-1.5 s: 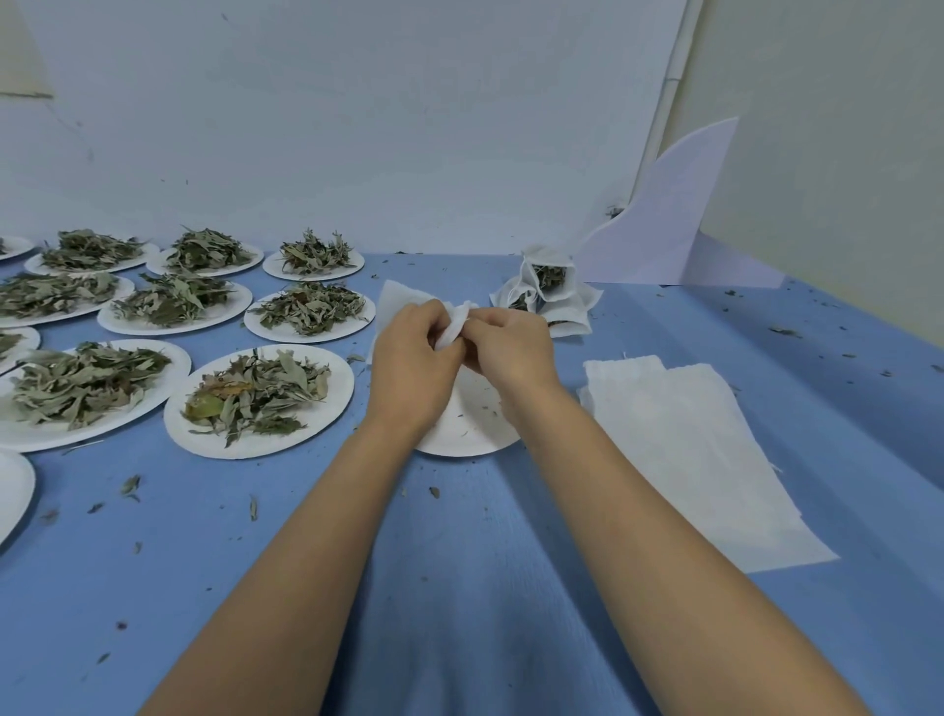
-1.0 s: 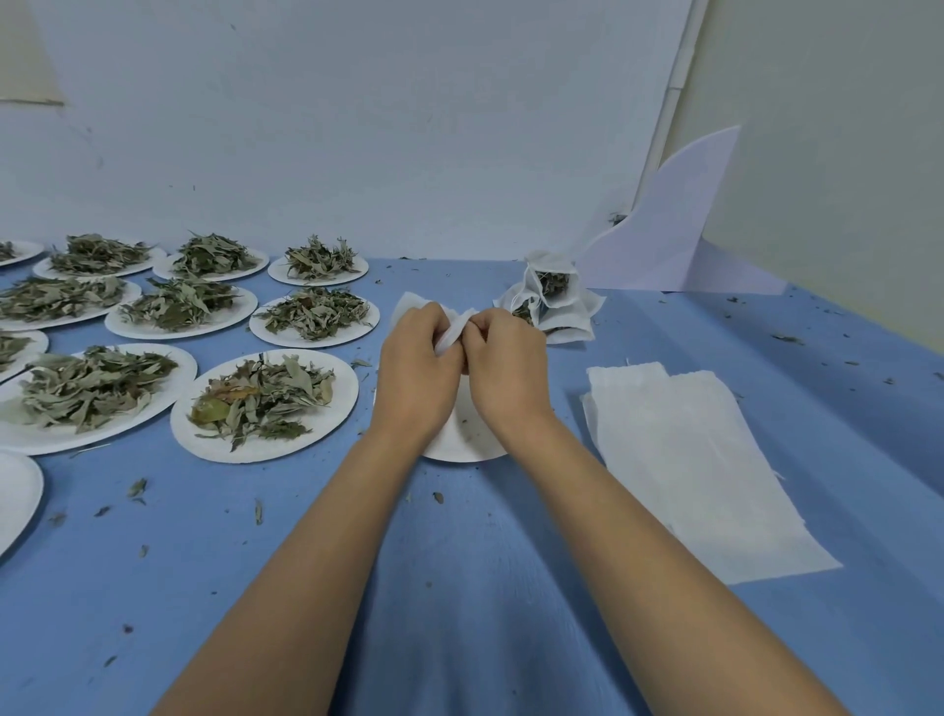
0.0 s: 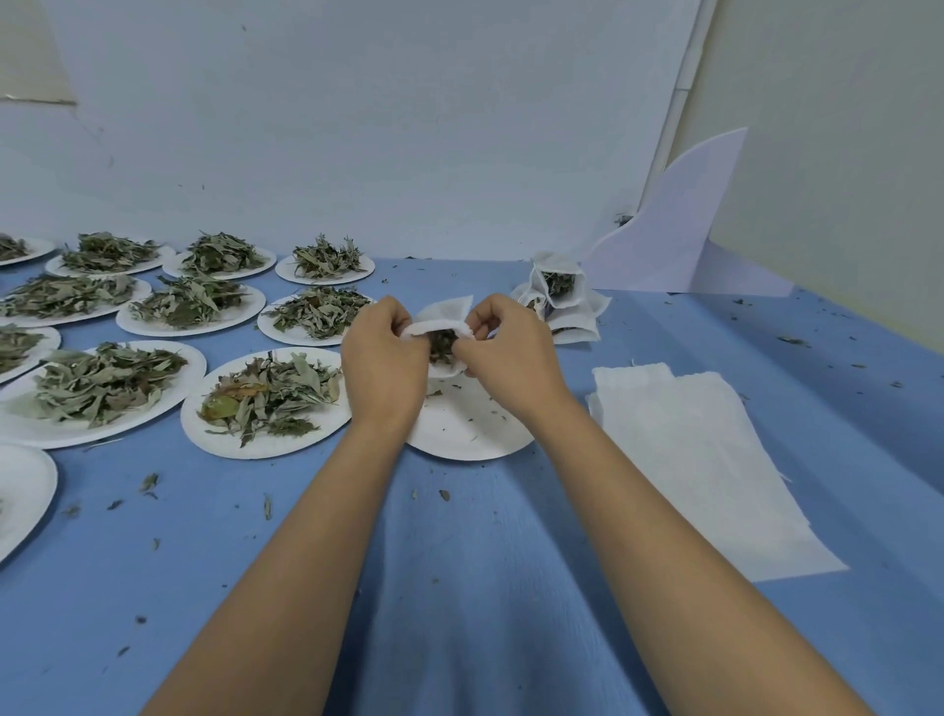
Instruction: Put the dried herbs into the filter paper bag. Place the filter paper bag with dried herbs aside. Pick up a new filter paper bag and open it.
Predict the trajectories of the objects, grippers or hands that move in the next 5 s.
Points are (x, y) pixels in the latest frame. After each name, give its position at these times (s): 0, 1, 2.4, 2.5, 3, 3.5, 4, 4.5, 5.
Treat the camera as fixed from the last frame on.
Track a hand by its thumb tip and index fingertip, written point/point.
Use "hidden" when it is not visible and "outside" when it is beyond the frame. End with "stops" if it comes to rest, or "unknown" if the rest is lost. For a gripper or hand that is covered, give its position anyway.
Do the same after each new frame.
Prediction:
white filter paper bag: (441, 334) (461, 321) (503, 286) stops
white filter paper bag: (714, 472) (714, 472) (714, 472) (714, 472) (614, 448) (478, 295) (448, 308) (441, 340) (453, 301)
left hand: (413, 330)/(407, 336) (417, 342)/(436, 302) (477, 306)/(485, 288) (505, 299)/(519, 294) (567, 376)/(580, 385) (455, 287)/(452, 281) (470, 319)/(457, 299) (435, 308)/(445, 303) (447, 333)/(433, 316)
right hand: (458, 345)/(464, 333) (493, 337)/(468, 304) (519, 286)/(513, 296) (539, 270)/(522, 274) (617, 282)/(590, 276) (482, 249)/(477, 260) (458, 306)/(464, 309) (445, 319)/(444, 318) (473, 320)/(464, 312)

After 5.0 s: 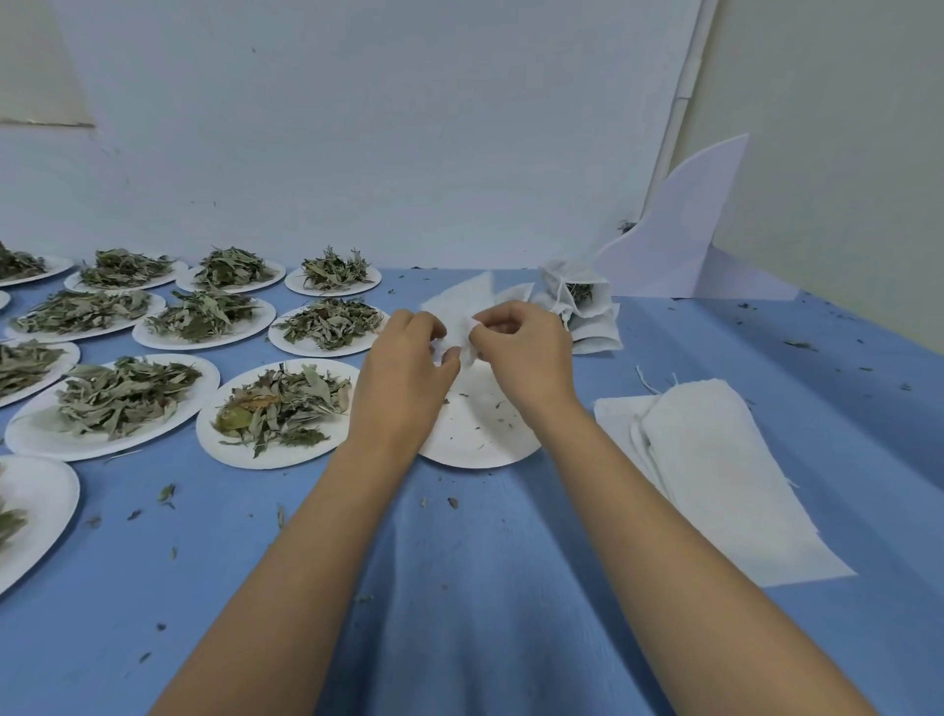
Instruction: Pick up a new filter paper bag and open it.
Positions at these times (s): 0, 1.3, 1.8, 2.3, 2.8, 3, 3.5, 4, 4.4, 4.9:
white filter paper bag: (459, 312) (462, 349) (472, 338) (452, 344) (433, 343) (443, 340) (390, 314) (298, 302) (296, 294) (315, 250)
white paper plate: (280, 415) (280, 415) (280, 415) (280, 415) (280, 415) (280, 415) (280, 415) (280, 415) (288, 411) (388, 380)
bunch of dried herbs: (280, 406) (280, 406) (280, 406) (280, 406) (280, 406) (280, 406) (280, 406) (280, 406) (304, 398) (380, 372)
left hand: (453, 343)/(439, 327) (440, 319)/(439, 348) (464, 335)/(452, 324) (422, 338)/(425, 321) (409, 328)/(408, 325) (430, 335)/(431, 332) (355, 311)/(360, 294) (269, 293)/(269, 282) (269, 287)/(270, 278) (285, 243)/(280, 234)
right hand: (478, 330)/(470, 322) (462, 329)/(472, 350) (474, 334)/(475, 334) (472, 349)/(472, 304) (457, 350)/(445, 347) (448, 351)/(438, 349) (434, 310)/(423, 304) (350, 378)/(378, 377) (372, 377)/(380, 372) (461, 359)/(470, 365)

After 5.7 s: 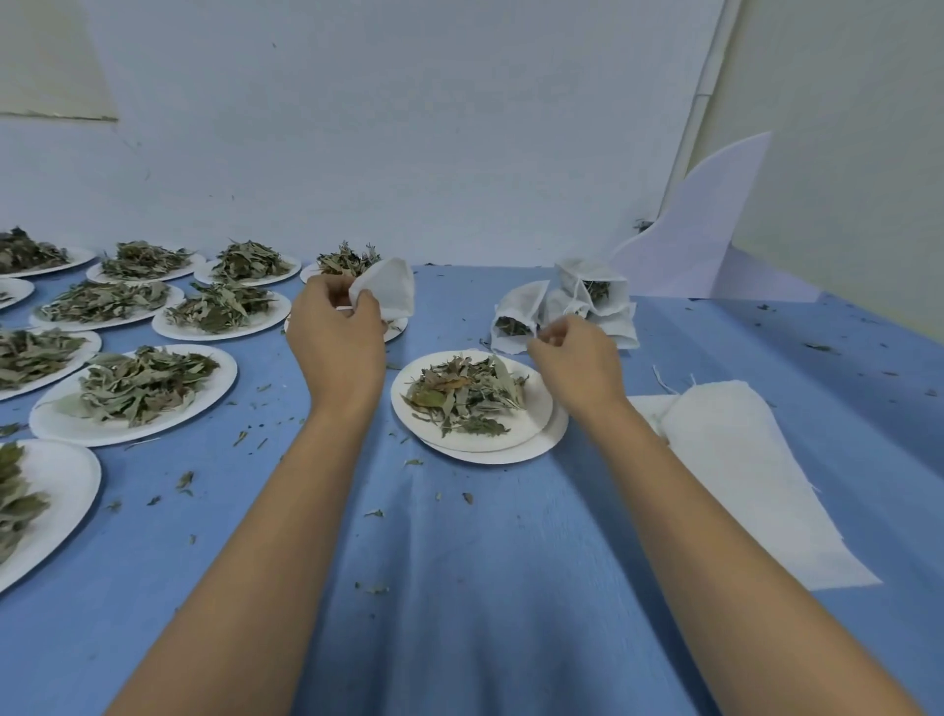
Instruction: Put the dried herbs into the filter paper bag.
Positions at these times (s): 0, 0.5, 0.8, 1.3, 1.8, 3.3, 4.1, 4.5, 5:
white filter paper bag: (385, 291) (392, 297) (399, 303) (411, 316) (409, 321) (421, 304) (412, 306) (415, 296) (427, 298)
bunch of dried herbs: (466, 393) (447, 397) (444, 395) (438, 393) (444, 391) (485, 375) (480, 377) (469, 378) (475, 373)
left hand: (358, 289)/(356, 279) (365, 299)/(368, 289) (371, 304)/(373, 292) (383, 320)/(385, 309) (382, 324)/(384, 315) (478, 325)/(482, 339) (475, 343)/(459, 331) (447, 325)/(449, 322) (490, 331)/(458, 322)
right hand: (535, 341)/(535, 346) (427, 380)/(436, 364) (458, 383)/(457, 391) (457, 377)/(459, 383) (452, 371)/(473, 335) (499, 341)/(499, 333) (480, 344)/(471, 325) (465, 347)/(470, 326) (482, 355)/(485, 287)

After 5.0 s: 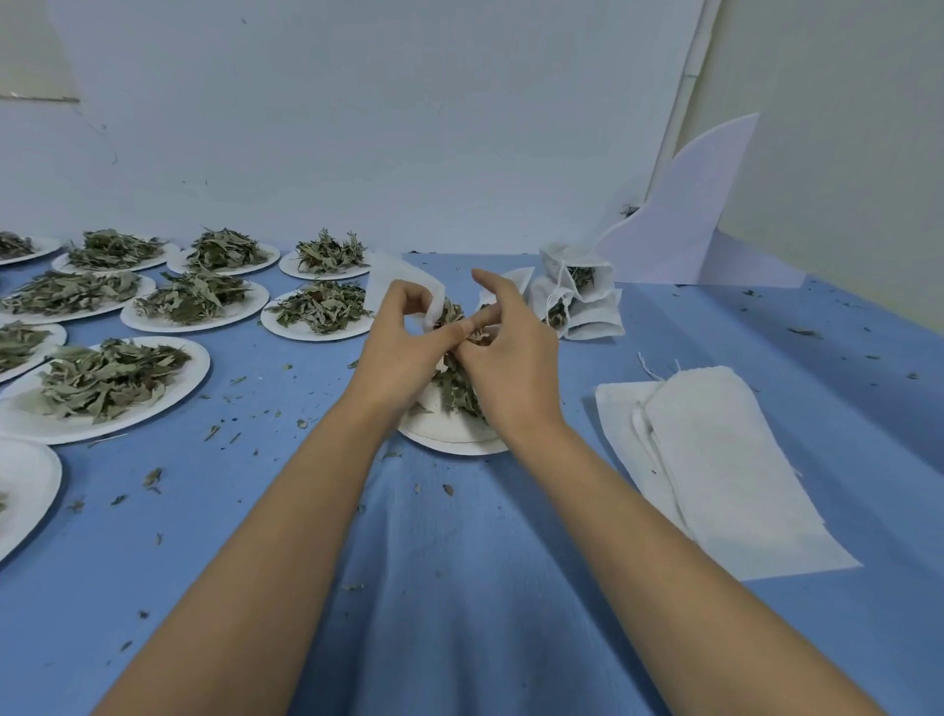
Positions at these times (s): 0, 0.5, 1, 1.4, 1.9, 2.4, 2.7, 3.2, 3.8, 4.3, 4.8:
white filter paper bag: (404, 285) (397, 281) (400, 283) (426, 286) (434, 288) (458, 287) (455, 289) (464, 288) (478, 290) (445, 284) (437, 295)
bunch of dried herbs: (456, 362) (447, 364) (450, 360) (455, 368) (451, 372) (448, 374) (447, 375) (445, 375) (459, 357) (450, 366) (442, 377)
left hand: (470, 319)/(437, 310) (452, 333)/(420, 316) (457, 327)/(424, 311) (467, 338)/(449, 318) (454, 353)/(439, 333) (432, 322)/(421, 322) (417, 329)/(416, 324) (425, 327)/(417, 320) (474, 346)/(457, 309) (437, 322)/(426, 318) (410, 334)/(404, 325)
right hand: (462, 343)/(465, 273) (471, 329)/(473, 284) (467, 330)/(462, 318) (476, 333)/(463, 316) (466, 344)/(459, 316) (448, 331)/(451, 323) (451, 341)/(446, 329) (447, 342)/(455, 317) (476, 322)/(476, 311) (461, 321)/(455, 316) (433, 333)/(432, 328)

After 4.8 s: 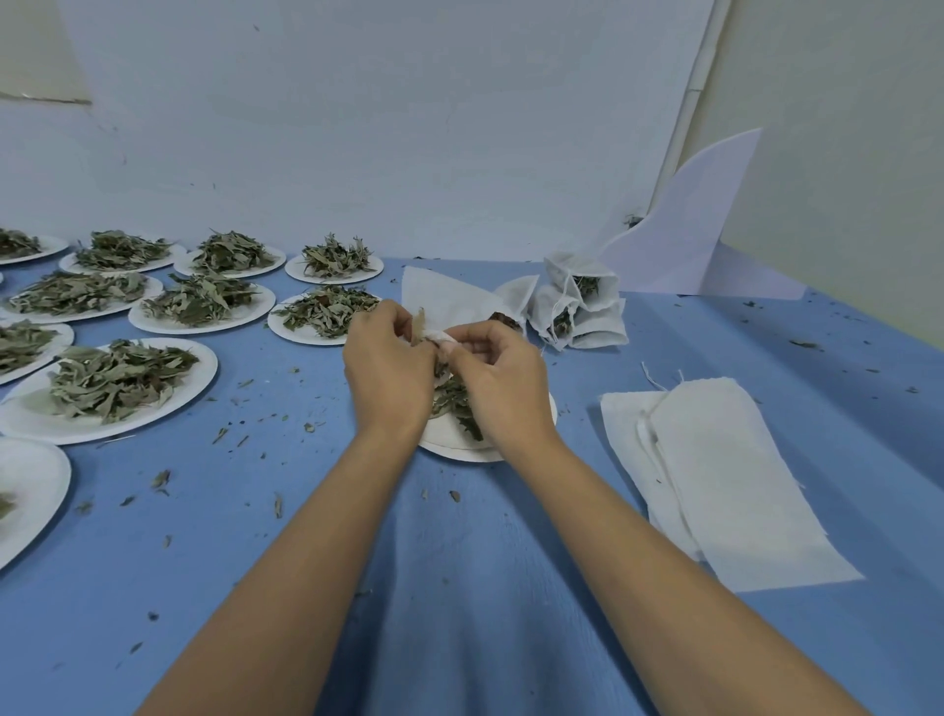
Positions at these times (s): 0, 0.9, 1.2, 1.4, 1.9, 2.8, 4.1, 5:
white filter paper bag: (445, 303) (471, 301) (485, 300) (515, 308) (470, 304) (456, 318) (368, 285) (406, 309)
bunch of dried herbs: (450, 384) (458, 388) (460, 386) (475, 382) (467, 384) (461, 396) (461, 396) (469, 381)
left hand: (418, 340)/(413, 332) (440, 341)/(435, 333) (456, 339)/(449, 329) (480, 359)/(484, 335) (446, 338)/(442, 329) (467, 337)/(467, 332) (332, 287)/(328, 289) (375, 294)/(368, 297)
right hand: (442, 340)/(441, 335) (455, 334)/(463, 336) (458, 346)/(474, 332) (503, 341)/(515, 333) (493, 343)/(481, 313) (491, 332)/(484, 328) (443, 368)/(451, 329) (452, 400)/(444, 343)

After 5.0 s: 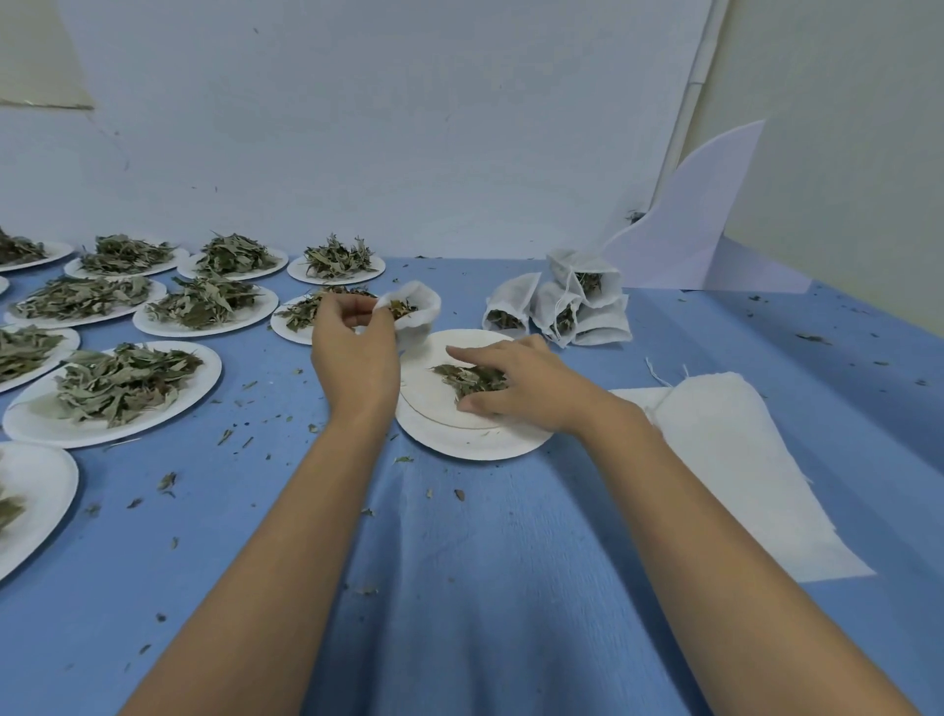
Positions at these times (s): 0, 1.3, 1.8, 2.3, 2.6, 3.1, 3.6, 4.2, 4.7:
white filter paper bag: (409, 309) (438, 311) (439, 311) (459, 314) (450, 317) (441, 318) (457, 324) (406, 320) (416, 316)
bunch of dried herbs: (472, 379) (468, 357) (478, 368) (501, 351) (480, 344) (458, 332) (466, 328) (420, 322) (422, 313)
left hand: (377, 294)/(370, 297) (440, 321)/(438, 322) (455, 324)/(461, 316) (491, 354)/(491, 330) (490, 348)/(469, 332) (465, 333)/(445, 329) (468, 333)/(447, 325) (412, 314)/(384, 330) (414, 310)/(391, 322)
right hand: (456, 399)/(447, 342) (463, 342)/(464, 325) (473, 361)/(470, 347) (491, 334)/(488, 319) (475, 333)/(472, 318) (474, 327)/(455, 310) (479, 317)/(480, 314) (484, 361)/(457, 322) (481, 386)/(457, 393)

